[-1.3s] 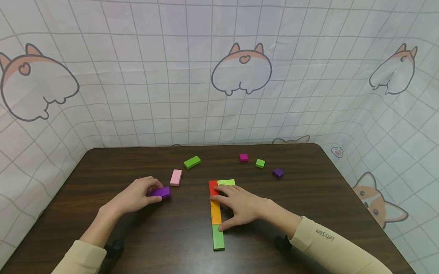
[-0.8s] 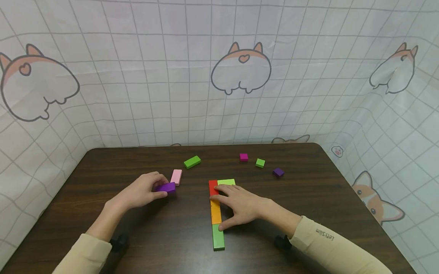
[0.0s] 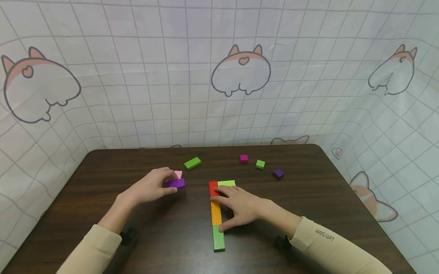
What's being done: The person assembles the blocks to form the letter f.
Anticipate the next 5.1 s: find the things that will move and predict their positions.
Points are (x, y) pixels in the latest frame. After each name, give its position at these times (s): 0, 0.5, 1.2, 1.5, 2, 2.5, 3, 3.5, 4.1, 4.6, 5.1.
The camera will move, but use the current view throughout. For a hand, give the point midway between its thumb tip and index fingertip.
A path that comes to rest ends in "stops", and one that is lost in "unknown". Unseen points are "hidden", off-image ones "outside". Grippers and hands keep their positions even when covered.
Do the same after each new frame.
long purple block: (176, 184) (182, 183) (193, 181) (197, 182) (201, 183) stops
left hand: (178, 185) (185, 183) (196, 182) (199, 182) (202, 184) (203, 184) (204, 185) (204, 185) (199, 181) (183, 176) (178, 175)

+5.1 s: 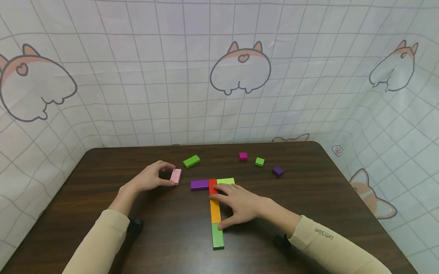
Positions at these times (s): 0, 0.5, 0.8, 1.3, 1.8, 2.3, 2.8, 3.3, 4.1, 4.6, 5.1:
long light pink block: (176, 177) (176, 177) (176, 177) (176, 177) (176, 177) (175, 177) (173, 174) (173, 172) (180, 169) (187, 167) (194, 166)
left hand: (177, 174) (176, 174) (176, 175) (176, 175) (177, 176) (176, 175) (174, 172) (174, 171) (181, 168) (187, 165) (194, 165)

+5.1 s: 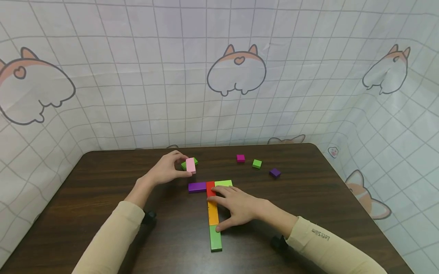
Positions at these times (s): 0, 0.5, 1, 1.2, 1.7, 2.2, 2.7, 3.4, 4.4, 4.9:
long light pink block: (191, 166) (198, 168) (203, 169) (205, 169) (208, 171) (210, 172) stops
left hand: (191, 166) (198, 167) (204, 169) (205, 170) (208, 171) (209, 172) (209, 173) (210, 173) (209, 174) (206, 174)

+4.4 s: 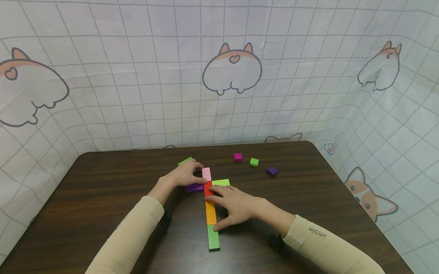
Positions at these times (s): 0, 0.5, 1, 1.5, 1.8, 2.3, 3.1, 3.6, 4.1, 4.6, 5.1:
left hand: (206, 173) (203, 173) (203, 174) (203, 172) (199, 166) (192, 160) (188, 158) (188, 159) stops

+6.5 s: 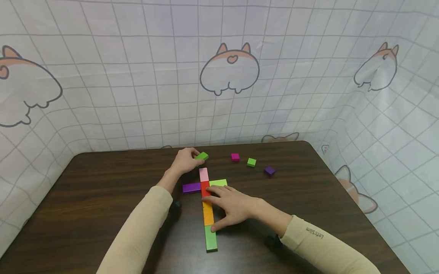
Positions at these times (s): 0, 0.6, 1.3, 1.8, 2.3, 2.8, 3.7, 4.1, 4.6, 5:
long green block: (201, 157) (207, 156) (210, 157) (210, 160) stops
left hand: (202, 157) (207, 156) (210, 157) (210, 159) (210, 160) (208, 158) (198, 164) (199, 169) (208, 184) (212, 196)

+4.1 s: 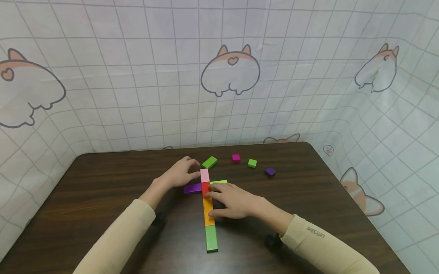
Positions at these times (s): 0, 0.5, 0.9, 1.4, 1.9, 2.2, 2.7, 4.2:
left hand: (200, 169) (208, 184) (212, 197) (213, 201) (212, 203) unknown
right hand: (207, 202) (217, 191) (224, 178) (232, 164) (237, 156) (239, 155) (238, 156) (233, 156)

